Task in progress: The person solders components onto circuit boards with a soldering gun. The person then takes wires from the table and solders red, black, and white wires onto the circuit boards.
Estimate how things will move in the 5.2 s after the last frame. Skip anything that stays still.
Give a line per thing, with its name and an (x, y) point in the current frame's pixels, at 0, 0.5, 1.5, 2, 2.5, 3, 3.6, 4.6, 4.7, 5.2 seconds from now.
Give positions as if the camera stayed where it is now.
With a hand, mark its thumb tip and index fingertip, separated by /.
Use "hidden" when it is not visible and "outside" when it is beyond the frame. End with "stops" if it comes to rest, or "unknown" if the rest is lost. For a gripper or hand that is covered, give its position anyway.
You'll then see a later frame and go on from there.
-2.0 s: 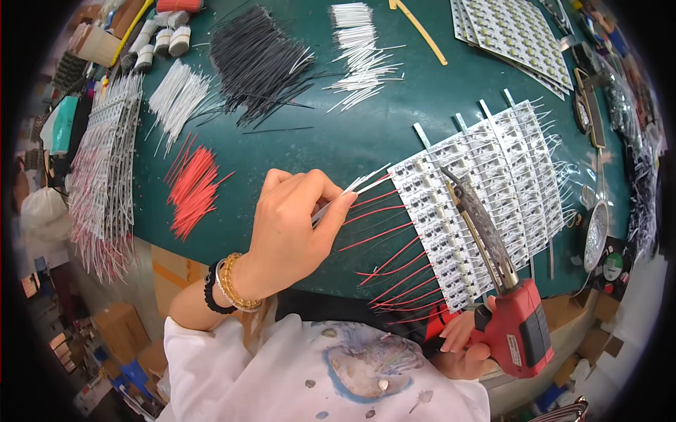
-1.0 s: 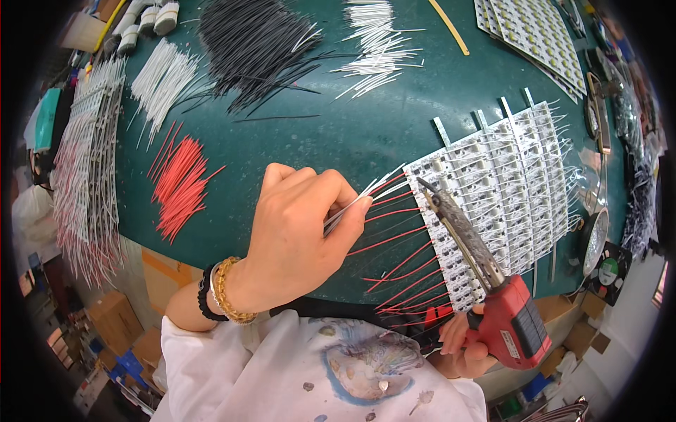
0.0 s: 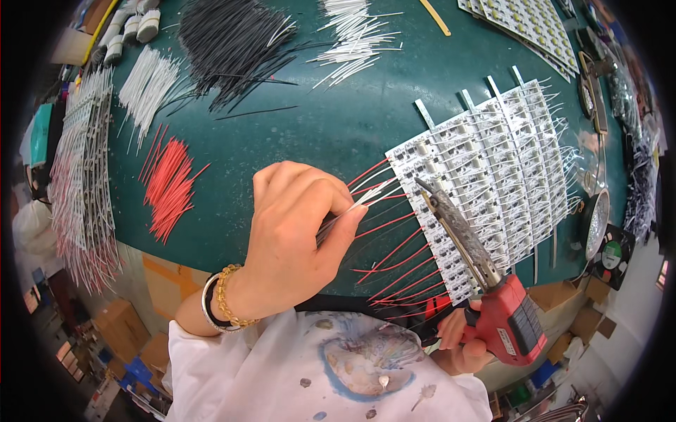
red soldering gun: (496, 288) (493, 292) (481, 303) (487, 303) (503, 307) (479, 312) (494, 318) (491, 322) (490, 322) (493, 331)
small bunch of white wires: (357, 204) (354, 205) (368, 228) (366, 228) (397, 244) (389, 233) (383, 226) (405, 241) (407, 241) (417, 254)
left hand: (349, 210)/(340, 216) (346, 211)/(337, 218) (358, 234)/(354, 242) (357, 233)/(352, 243) (388, 247)/(386, 251) (381, 237)/(377, 246) (375, 233)/(372, 237) (396, 242)/(394, 253) (400, 247)/(394, 256) (406, 260)/(407, 260)
right hand: (469, 373)/(464, 307) (460, 366)/(460, 303) (446, 354)/(444, 347) (458, 374)/(467, 311) (478, 368)/(481, 307) (445, 355)/(446, 349) (469, 378)/(471, 320) (476, 373)/(474, 319) (475, 373)/(475, 317) (473, 381)/(472, 327)

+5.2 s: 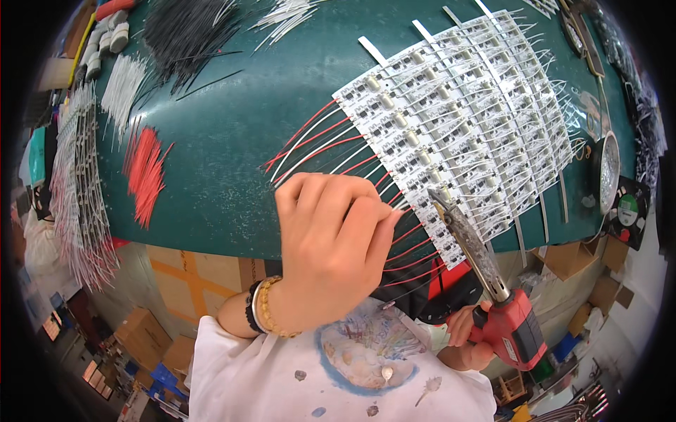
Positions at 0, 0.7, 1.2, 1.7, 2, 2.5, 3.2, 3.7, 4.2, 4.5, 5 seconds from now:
red soldering gun: (503, 302) (494, 301) (500, 312) (487, 307) (503, 312) (489, 315) (498, 308) (509, 288) (507, 279) (508, 291) (498, 325)
small bunch of white wires: (395, 209) (394, 205) (402, 224) (398, 225) (391, 241) (412, 236) hidden hidden hidden hidden hidden
small bunch of white wires: hidden hidden hidden hidden hidden hidden hidden hidden (123, 75) (150, 64) (406, 247)
left hand: (385, 217)/(382, 215) (388, 209)/(380, 215) (392, 230)/(387, 233) (386, 230)/(384, 239) (371, 241)/(369, 244) (396, 242)/(398, 244) (395, 235)/(399, 237) (127, 79)/(123, 77) (124, 78)/(119, 85) (142, 89)/(145, 92) (403, 250)/(395, 256)
right hand: (482, 362)/(478, 298) (471, 369)/(469, 308) (473, 371)/(475, 312) (453, 349)/(453, 339) (478, 374)/(478, 311) (467, 369)/(463, 330) (473, 359)/(465, 313) (482, 340)/(471, 289) (484, 337)/(483, 286) (488, 340)/(491, 290) (474, 380)/(480, 322)

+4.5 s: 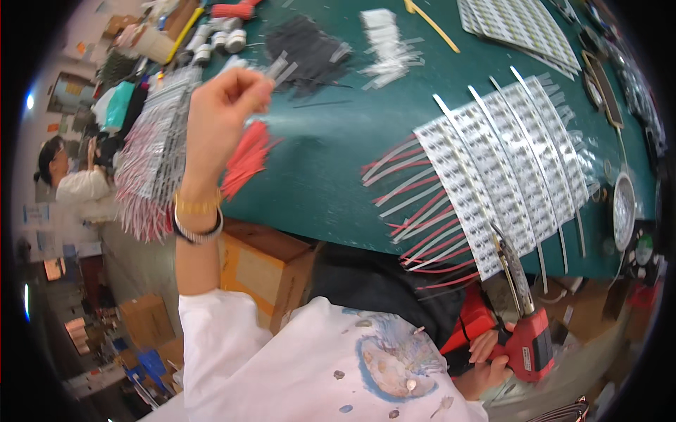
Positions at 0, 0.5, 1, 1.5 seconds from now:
red soldering gun: (527, 316) (517, 349) (509, 344) (515, 345)
small bunch of white wires: (272, 76) (444, 255) stops
left hand: (263, 92)/(263, 95) (441, 258)/(435, 260) (434, 262)/(433, 265) (435, 263)/(433, 265)
right hand: (506, 362)/(512, 318) (489, 402)/(500, 347) (486, 402)/(488, 351) (492, 400)/(495, 346)

